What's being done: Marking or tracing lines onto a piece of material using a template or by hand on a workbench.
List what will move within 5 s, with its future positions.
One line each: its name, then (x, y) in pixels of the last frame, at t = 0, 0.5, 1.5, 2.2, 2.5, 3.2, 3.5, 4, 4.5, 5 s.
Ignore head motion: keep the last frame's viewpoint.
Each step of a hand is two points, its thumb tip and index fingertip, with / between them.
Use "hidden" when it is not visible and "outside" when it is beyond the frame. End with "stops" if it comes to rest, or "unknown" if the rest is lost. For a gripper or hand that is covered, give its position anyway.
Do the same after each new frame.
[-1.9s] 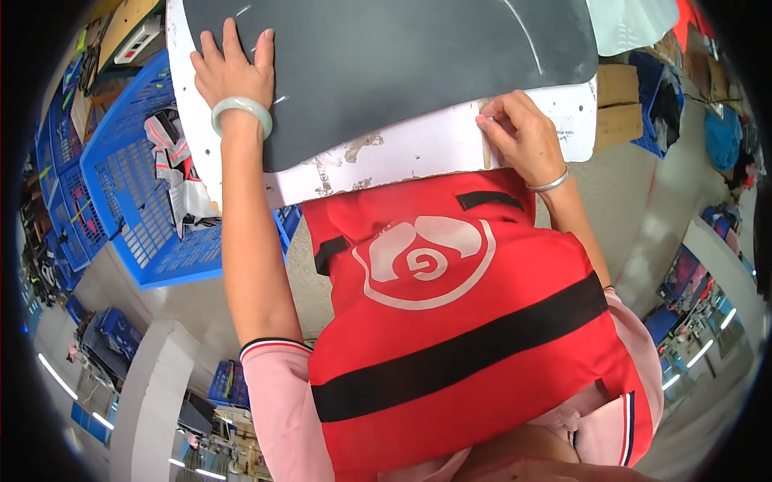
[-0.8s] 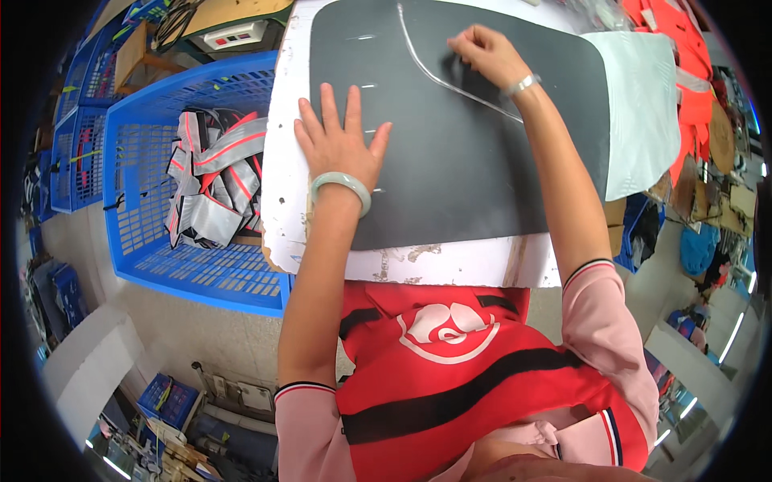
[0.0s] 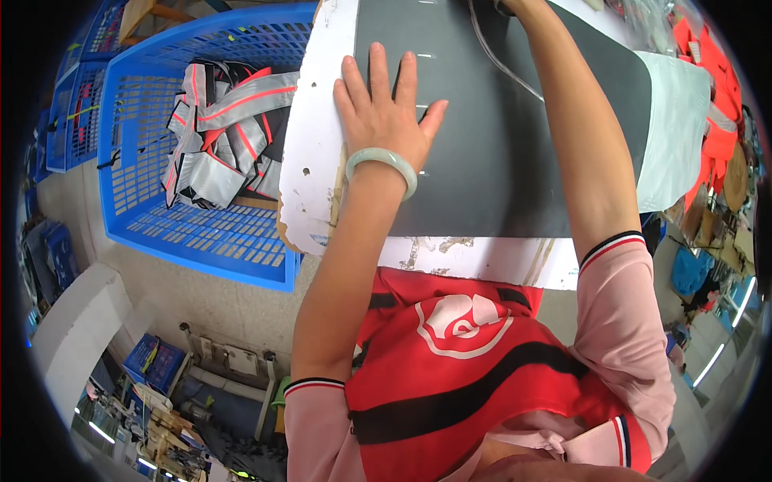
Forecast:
dark gray template with curved slot: (501, 114) (501, 114) (501, 114) (501, 114) (501, 114) (510, 113) (490, 108) (583, 146) (535, 115) (506, 100)
pale mint fabric panel: hidden hidden hidden hidden hidden (524, 229) (524, 229) (470, 167) (478, 149) (666, 117)
left hand: (438, 103)/(409, 56) (434, 102)/(401, 55) (422, 97)/(397, 52) (413, 94)/(389, 48) unknown
right hand: outside (486, 34)/(493, 36) (592, 149)/(600, 152) (589, 222)/(593, 226) (555, 251)/(561, 252) (620, 190)/(638, 185) (622, 165)/(630, 157) (467, 211)/(474, 191) (456, 123)/(454, 122) (695, 116)/(693, 115)

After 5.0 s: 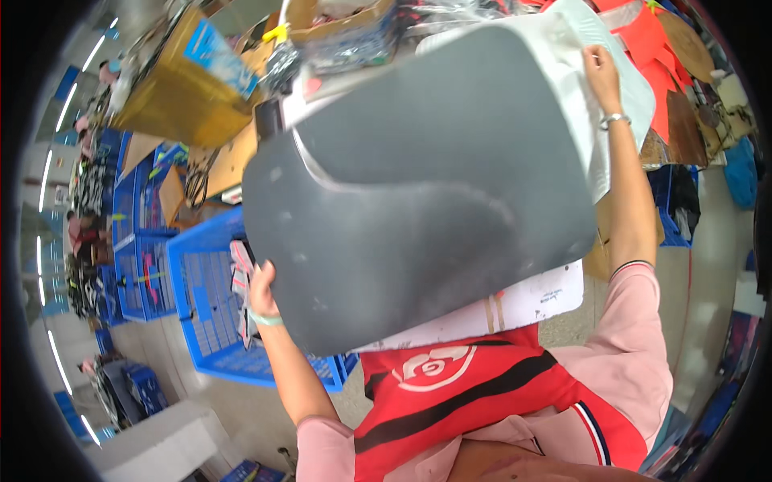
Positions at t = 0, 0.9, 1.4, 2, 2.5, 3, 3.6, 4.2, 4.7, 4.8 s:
dark gray template with curved slot: (422, 193) (423, 226) (426, 219) (418, 211) (448, 194) (441, 189) (442, 195) (443, 207) (419, 224) (422, 228)
pale mint fabric panel: (564, 84) (554, 100) (557, 94) stops
left hand: (265, 265)/(273, 244) (296, 271)/(297, 258) (299, 271)/(299, 257) (307, 262)/(291, 247) (327, 240)/(304, 228) (325, 243)/(306, 235) (322, 242)/(307, 237) (316, 236)/(303, 234) (307, 238)/(293, 234) (301, 240)/(287, 236)
right hand: (583, 51)/(585, 52) (552, 54)/(556, 38) (558, 69)/(568, 54) (550, 173)/(557, 165) (578, 141)/(578, 145) (573, 136)/(576, 140) (565, 139)/(570, 144) (558, 134)/(565, 135) (544, 147)/(553, 144) (542, 151)/(553, 145)

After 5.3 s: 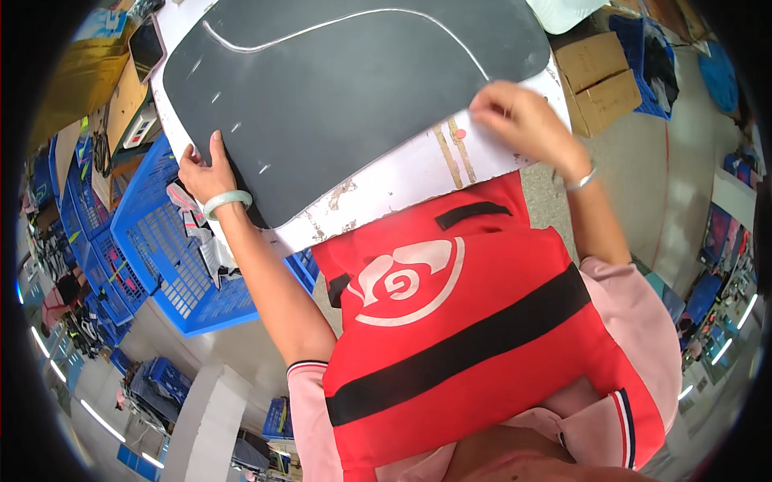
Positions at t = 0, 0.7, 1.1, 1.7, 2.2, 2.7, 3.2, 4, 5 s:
dark gray template with curved slot: (350, 78) (338, 66) (338, 66) (338, 66) (338, 66) (338, 66) (338, 66) (338, 66) (343, 61)
small pink tailor's chalk: (460, 134) (467, 100) (414, 45) (221, 12) (247, 13) (277, 16) (318, 23) (482, 54) (448, 144)
left hand: (215, 136)/(189, 152) (232, 94)/(202, 87) (235, 92)/(205, 85) (245, 92)/(211, 84) (243, 87)/(210, 82) (243, 88)/(209, 82) (242, 90)/(209, 83) (234, 96)/(203, 88) (222, 144)/(193, 139)
right hand: (479, 111)/(481, 104) (471, 102)/(464, 99) (425, 39)/(413, 41) (221, 14)/(242, 3) (214, 3)/outside (236, 29)/(253, 19) (324, 17)/(324, 10) (489, 52)/(499, 54) (521, 68)/(527, 60)

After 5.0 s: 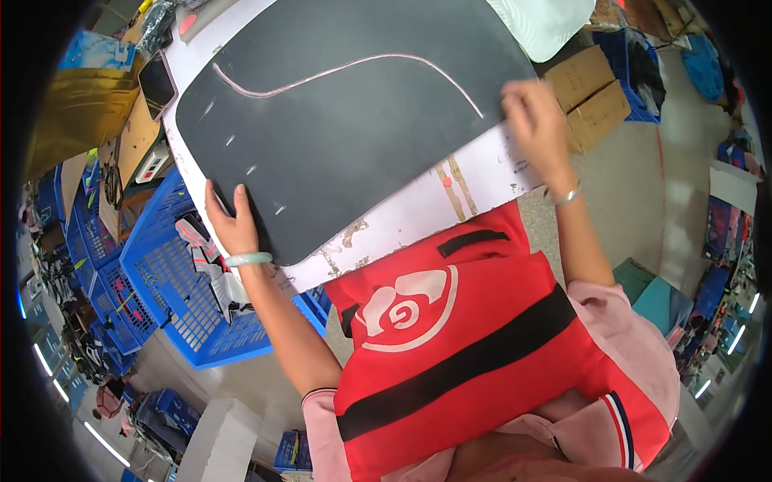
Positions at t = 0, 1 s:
dark gray template with curved slot: (350, 108) (310, 137)
left hand: (241, 183)/(212, 178) (162, 171)/(175, 151)
right hand: (506, 107)/(511, 99) (416, 193)/(410, 183)

